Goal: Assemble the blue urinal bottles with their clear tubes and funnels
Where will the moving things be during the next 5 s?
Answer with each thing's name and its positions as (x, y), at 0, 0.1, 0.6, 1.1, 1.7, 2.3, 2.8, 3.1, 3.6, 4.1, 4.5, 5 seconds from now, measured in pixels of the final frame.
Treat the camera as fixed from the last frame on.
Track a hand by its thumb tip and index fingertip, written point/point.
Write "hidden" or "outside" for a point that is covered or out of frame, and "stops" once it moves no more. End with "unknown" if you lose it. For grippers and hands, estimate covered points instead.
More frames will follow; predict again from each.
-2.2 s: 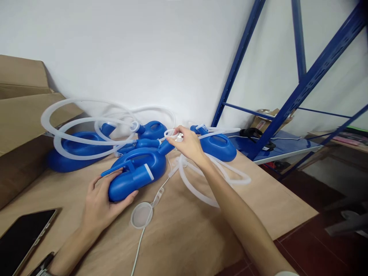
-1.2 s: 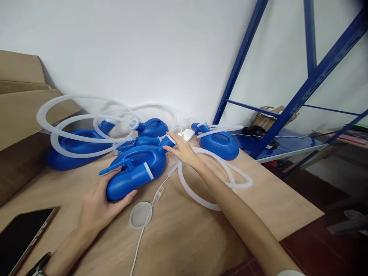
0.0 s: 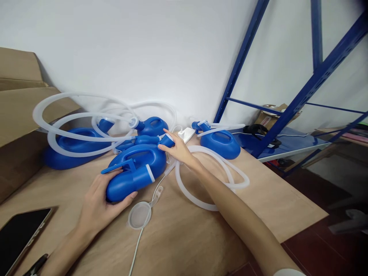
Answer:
blue funnel with handle: (129, 182) (130, 182) (130, 183) (113, 175) (122, 179) (122, 178) (124, 179) (121, 181) (123, 181) (114, 178) (111, 176) (118, 184)
clear round lid with strap: (140, 215) (140, 215) (140, 215) (140, 215) (140, 215) (140, 215) (140, 215) (140, 215) (140, 215) (140, 215) (139, 216) (154, 150)
left hand: (133, 188)/(123, 170) (134, 188)/(123, 170) (135, 187)/(124, 169) (116, 178)/(106, 167) (121, 183)/(114, 170) (123, 183)/(113, 171) (125, 183)/(115, 172) (124, 184)/(115, 172) (126, 185)/(117, 173) (117, 182)/(105, 169) (117, 178)/(99, 166) (123, 190)/(108, 172)
right hand: (159, 145)/(162, 128) (159, 145)/(162, 127) (160, 143)/(162, 128) (156, 149)/(163, 128) (157, 145)/(165, 129) (170, 136)/(163, 135) (169, 135)/(164, 132) (171, 133)/(165, 132) (168, 135)/(167, 136) (152, 202)/(152, 193) (147, 220)/(130, 215) (151, 165)/(153, 149)

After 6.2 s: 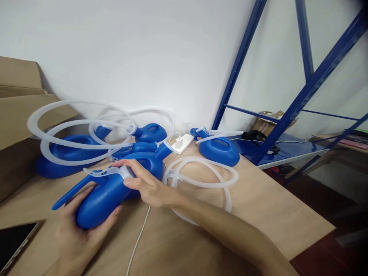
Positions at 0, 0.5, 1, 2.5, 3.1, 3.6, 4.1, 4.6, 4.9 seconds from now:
blue funnel with handle: (102, 199) hidden hidden (116, 200) (119, 201) (132, 208) (135, 210) stops
clear round lid with strap: (127, 172) (127, 173) (134, 180) (136, 175) (138, 176) (156, 197) (158, 204) (158, 206) hidden
clear coiled tube with cap: (198, 188) (198, 188) (198, 188) (198, 188) (198, 188) (198, 188) (202, 193) (201, 204) (197, 207)
right hand: (119, 180)/(109, 166) (114, 186)/(109, 169) (109, 211)/(111, 177) (114, 177)/(112, 180) (114, 180)/(110, 177) (183, 191)/(165, 175) (176, 167)/(170, 163) (177, 162)/(179, 159) (179, 154)/(184, 156)

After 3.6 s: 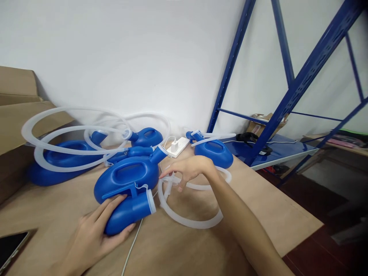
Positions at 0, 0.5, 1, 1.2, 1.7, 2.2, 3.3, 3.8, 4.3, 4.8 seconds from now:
clear round lid with strap: (151, 201) (154, 207) (153, 209) hidden hidden hidden (152, 209) stops
clear coiled tube with cap: (193, 194) (193, 194) (193, 205) (189, 208) (191, 208) (189, 196) (184, 200) (183, 192) (189, 189) (187, 190)
left hand: (128, 219)/(125, 196) (129, 221)/(128, 198) (125, 221)/(128, 202) (125, 209)/(131, 195) (162, 179)/(164, 170) (138, 163)/(135, 150) (144, 169)/(141, 158) (157, 155)/(144, 165) unknown
right hand: (178, 193)/(161, 179) (171, 170)/(165, 166) (172, 165)/(174, 162) (174, 157)/(179, 159) (190, 168)/(178, 152) (166, 149)/(169, 137) (151, 155)/(154, 138) (161, 153)/(160, 136) (170, 151)/(168, 148) (165, 142)/(159, 142)

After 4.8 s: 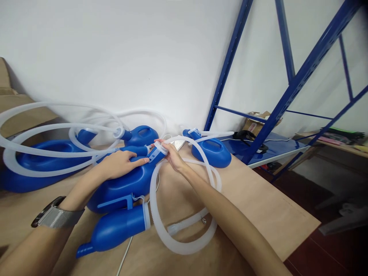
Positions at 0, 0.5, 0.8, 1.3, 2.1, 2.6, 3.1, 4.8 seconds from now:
blue urinal bottle: (122, 185) (123, 185) (122, 185) (121, 185) (116, 187) (115, 189) (115, 191) (115, 197)
clear coiled tube with cap: (185, 195) (186, 203) (183, 206) stops
right hand: (160, 142)/(154, 141) (157, 141)/(158, 143) (158, 141)/(160, 143) (159, 142)/(158, 144) (157, 146)/(160, 144) (164, 149)/(154, 148) (161, 149)/(155, 146) (144, 155)/(156, 149)

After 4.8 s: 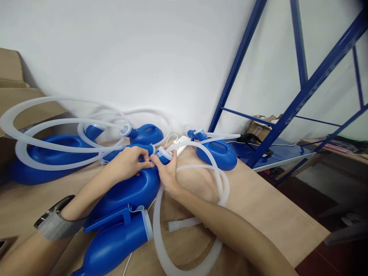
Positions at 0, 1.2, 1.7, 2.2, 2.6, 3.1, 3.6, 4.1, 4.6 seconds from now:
blue funnel with handle: (115, 243) (115, 243) (115, 243) (115, 243) (115, 243) (115, 243) (109, 249) (103, 247) (74, 139)
blue urinal bottle: (124, 194) (122, 195) (122, 195) (120, 192) (112, 191) (105, 192) (97, 190) stops
clear round lid with strap: (148, 225) (148, 225) (148, 225) (148, 225) (148, 225) (148, 225) (145, 223) (143, 221) (9, 103)
clear coiled tube with cap: (190, 209) hidden (190, 209) (190, 204) (195, 205) (195, 205) (188, 201) (196, 201) (183, 207)
left hand: (159, 163)/(145, 166) (156, 163)/(148, 163) (151, 160)/(147, 163) (152, 160)/(148, 160) (148, 164)/(145, 158) (133, 163)/(124, 161) (139, 233)/(145, 210) (140, 234)/(152, 212) (66, 113)/(74, 111)

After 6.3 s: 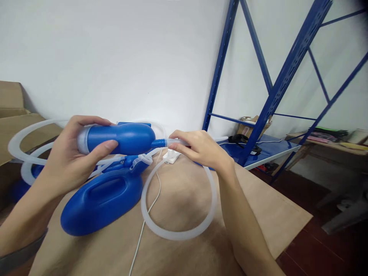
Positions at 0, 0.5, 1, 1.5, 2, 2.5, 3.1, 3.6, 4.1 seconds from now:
blue funnel with handle: (120, 139) (101, 141) (104, 141) (116, 145) (115, 149) (117, 151) (118, 151) (104, 140) (91, 131)
clear round lid with strap: (83, 140) (57, 138) (60, 138) (79, 141) (80, 140) (85, 140) (80, 149) (59, 140) (40, 132)
clear coiled tube with cap: (179, 194) (178, 205) (177, 206) (175, 210) (175, 210) (173, 214) (180, 206) (182, 199) (180, 204)
left hand: (117, 141)/(107, 124) (112, 142)/(89, 122) (117, 144)/(93, 123) (124, 141)/(108, 130) (124, 139)/(108, 133) (126, 137)/(111, 134) (131, 149)/(110, 139) unknown
right hand: (166, 147)/(169, 143) (150, 160)/(165, 151) (154, 162)/(171, 151) (157, 158)/(170, 152) (150, 162)/(165, 155) (148, 166)/(161, 159) (148, 169)/(160, 165) (172, 142)/(171, 143) (159, 133)/(146, 140)

